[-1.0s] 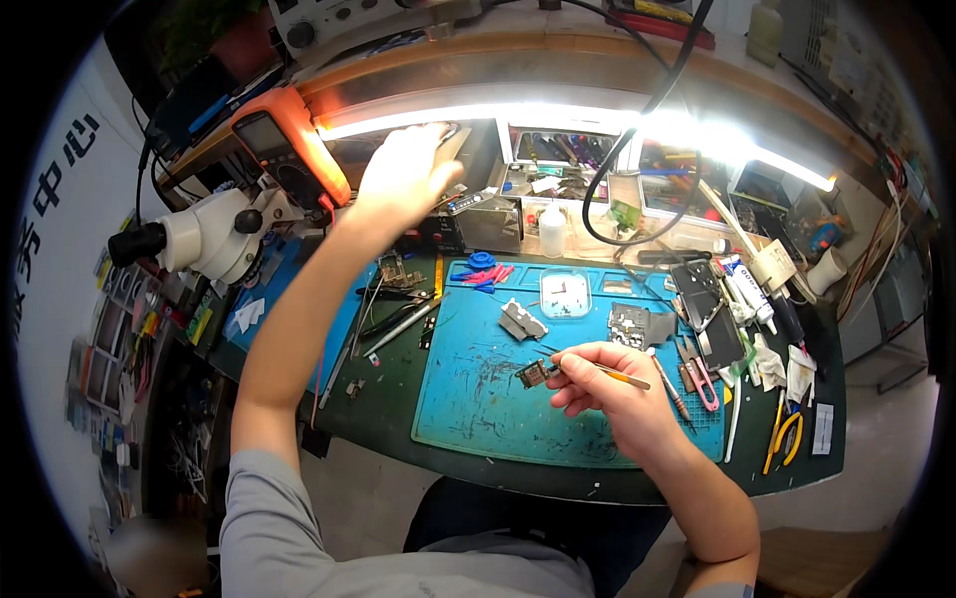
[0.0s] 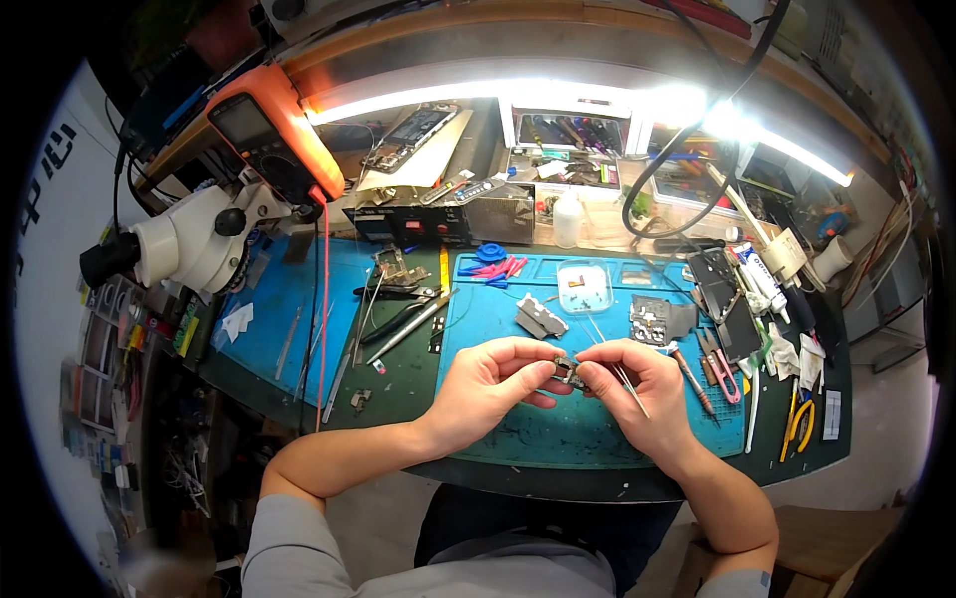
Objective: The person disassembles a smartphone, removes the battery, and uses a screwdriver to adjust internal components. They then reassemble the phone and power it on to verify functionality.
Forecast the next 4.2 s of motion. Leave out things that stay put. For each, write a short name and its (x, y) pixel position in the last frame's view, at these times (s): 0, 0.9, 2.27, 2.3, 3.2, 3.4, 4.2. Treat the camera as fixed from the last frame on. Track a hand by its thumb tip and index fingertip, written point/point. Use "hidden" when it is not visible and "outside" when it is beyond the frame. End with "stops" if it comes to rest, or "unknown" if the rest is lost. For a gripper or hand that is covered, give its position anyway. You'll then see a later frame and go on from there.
small phone circuit board: (566, 371) (554, 399) hidden hidden (568, 388) stops
metal tweezers with orange grip: (621, 375) (586, 384) hidden hidden hidden hidden hidden
left hand: (548, 370)/(561, 357) (490, 308)/(516, 316) (594, 405)/(601, 377) (595, 407)/(603, 381) (397, 435)/(381, 422) (341, 393)/(319, 393) (273, 483)/(282, 474)
right hand: (579, 374)/(578, 362) (567, 404)/(570, 386) (642, 351)/(618, 328) (644, 349)/(620, 326) (658, 369)/(632, 351) (681, 377)/(660, 362) (644, 391)/(619, 377)

